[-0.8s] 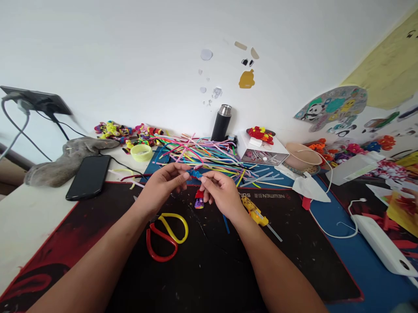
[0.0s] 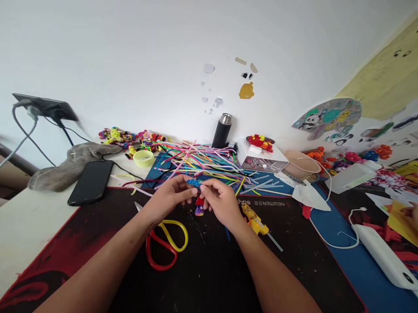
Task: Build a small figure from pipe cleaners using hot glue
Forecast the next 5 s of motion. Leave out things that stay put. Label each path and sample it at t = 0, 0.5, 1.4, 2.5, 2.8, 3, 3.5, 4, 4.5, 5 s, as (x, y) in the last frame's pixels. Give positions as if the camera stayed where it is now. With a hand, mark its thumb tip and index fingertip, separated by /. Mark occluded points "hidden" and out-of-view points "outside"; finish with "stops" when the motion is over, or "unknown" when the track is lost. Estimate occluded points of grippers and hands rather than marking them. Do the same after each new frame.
left hand: (202, 189)/(195, 184) (201, 187)/(194, 190) (203, 191)/(195, 198) (202, 192)/(199, 179) (201, 191)/(199, 177) (202, 191)/(200, 178) (197, 185)/(197, 175) (191, 178)/(193, 175) (187, 174)/(191, 173) (188, 172)/(194, 175)

